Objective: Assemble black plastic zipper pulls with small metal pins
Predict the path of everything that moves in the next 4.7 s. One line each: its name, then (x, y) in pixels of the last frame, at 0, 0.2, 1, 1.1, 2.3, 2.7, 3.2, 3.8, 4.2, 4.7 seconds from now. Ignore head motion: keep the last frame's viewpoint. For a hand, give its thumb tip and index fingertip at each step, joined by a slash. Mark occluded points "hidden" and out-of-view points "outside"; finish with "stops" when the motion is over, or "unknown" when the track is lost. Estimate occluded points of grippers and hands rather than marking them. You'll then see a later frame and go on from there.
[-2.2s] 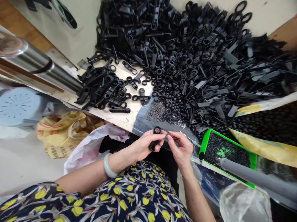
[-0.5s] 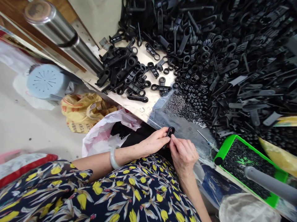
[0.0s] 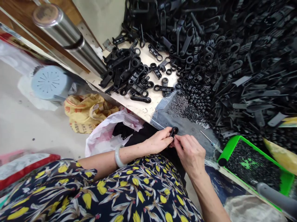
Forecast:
left hand: (174, 139)/(176, 138) (173, 140)/(175, 138) (173, 147)/(176, 136) (173, 147)/(176, 135) (176, 136)/(177, 133) (173, 138)/(177, 134) (171, 141)/(176, 136) (177, 142)/(178, 134) (179, 140)/(178, 133) (174, 137)/(177, 132)
right hand: (176, 139)/(176, 141) (176, 137)/(177, 143) (174, 143)/(170, 141) (175, 146)/(170, 142) (177, 136)/(176, 140) (176, 136)/(175, 140) (176, 136)/(174, 135) (174, 142)/(172, 135) (176, 141)/(171, 135) (210, 144)/(210, 140)

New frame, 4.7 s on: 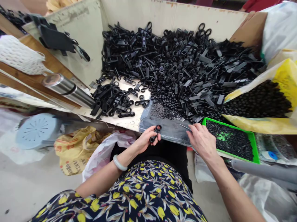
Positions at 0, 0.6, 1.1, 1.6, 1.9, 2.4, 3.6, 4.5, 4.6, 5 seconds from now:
black plastic zipper pull with ring end: (155, 134) (157, 131) (158, 131) (159, 131) (159, 131) (159, 130) (159, 130) (157, 131) (158, 131) (158, 123)
thin metal needle tool: (186, 128) (166, 133) (164, 136) (164, 136) (164, 137) (164, 135) hidden hidden hidden hidden
left hand: (158, 134)/(160, 130) (163, 135)/(162, 129) (163, 134)/(162, 128) (163, 134)/(163, 129) (163, 134)/(164, 129) (163, 134)/(165, 130) (163, 133)/(165, 129) (158, 129)/(162, 128) (159, 129)/(161, 128) (160, 124)/(158, 117)
right hand: (187, 130)/(187, 128) (173, 135)/(166, 133) (167, 137)/(161, 136) (167, 136)/(161, 135) (168, 137)/(162, 135) (169, 136)/(162, 135) (171, 135)/(164, 134) (165, 136)/(163, 134) (164, 136)/(164, 135) (165, 137)/(161, 127)

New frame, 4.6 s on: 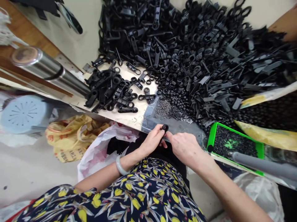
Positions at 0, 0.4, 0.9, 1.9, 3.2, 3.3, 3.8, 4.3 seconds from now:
black plastic zipper pull with ring end: (163, 133) (165, 125) (137, 103) (166, 126) (168, 122) (169, 122) (169, 123) (172, 124)
thin metal needle tool: hidden hidden (187, 136) hidden (208, 131) stops
flat black plastic cover strip: hidden hidden hidden hidden hidden (189, 126) (172, 128) (174, 128)
left hand: (165, 131)/(167, 129) (169, 127)/(165, 117) (146, 108)/(141, 97) (169, 124)/(169, 116) (171, 126)/(170, 114) (172, 126)/(171, 115) (173, 125)/(172, 117) (176, 124)/(175, 120)
right hand: (170, 139)/(169, 138) (172, 142)/(167, 129) (183, 141)/(176, 131) (175, 126)/(172, 123) (201, 130)/(199, 126) (192, 134)/(190, 128) (174, 136)/(173, 129) (176, 136)/(175, 130)

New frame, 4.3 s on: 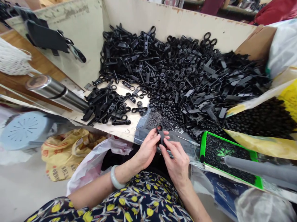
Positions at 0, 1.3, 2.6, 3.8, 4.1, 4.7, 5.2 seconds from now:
black plastic zipper pull with ring end: (159, 134) (155, 138) (157, 139) (161, 139) (160, 141) (154, 131) (155, 142)
flat black plastic cover strip: (162, 138) (156, 144) hidden hidden hidden (155, 135) hidden
left hand: (162, 134)/(163, 130) (160, 137)/(161, 135) (158, 146)/(161, 137) (161, 146)/(167, 141) (160, 148)/(164, 146) (155, 136)/(157, 128) (154, 137)/(155, 141)
right hand: (164, 146)/(162, 140) (158, 144)/(156, 145) (155, 141)/(151, 135) (158, 142)/(154, 131) (156, 145)/(151, 137) (156, 143)/(156, 137) (157, 147)/(154, 146)

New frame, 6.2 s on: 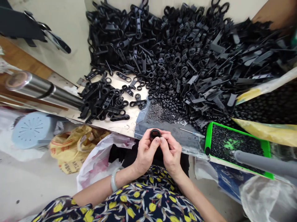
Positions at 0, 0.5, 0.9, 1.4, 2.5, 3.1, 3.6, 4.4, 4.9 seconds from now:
black plastic zipper pull with ring end: (155, 135) (154, 128) (157, 136) (159, 137) (154, 129) (162, 129) (162, 129) (165, 133) (165, 133)
left hand: (159, 137)/(161, 133) (158, 129)/(162, 125) (165, 144)/(170, 132) (164, 145)/(169, 130) (152, 132)/(155, 129) (173, 110)/(173, 110) (175, 112)/(175, 112) (169, 132)/(172, 129) (168, 133)/(171, 131)
right hand: (162, 138)/(157, 141) (156, 134)/(152, 131) (160, 142)/(154, 140) (159, 142)/(153, 138) (156, 134)/(155, 125) (172, 134)/(169, 128) (186, 124)/(187, 126) (184, 130)/(182, 128) (186, 124)/(183, 125)

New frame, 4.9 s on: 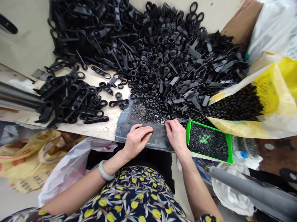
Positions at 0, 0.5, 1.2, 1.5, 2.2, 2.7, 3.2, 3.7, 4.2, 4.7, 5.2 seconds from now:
small metal pin: hidden hidden (164, 130) (157, 136) (157, 133) (155, 133) (155, 132) (154, 131) (155, 131) (153, 131) hidden
right hand: (168, 123)/(165, 124) (166, 123)/(167, 126) (166, 130)/(165, 131) (159, 137)/(158, 136) (160, 135)/(158, 133) (158, 134)/(157, 132) (158, 135)/(157, 133) (156, 136)/(154, 132) (158, 132)/(156, 131) (156, 133)/(153, 132) (155, 135)/(150, 133)

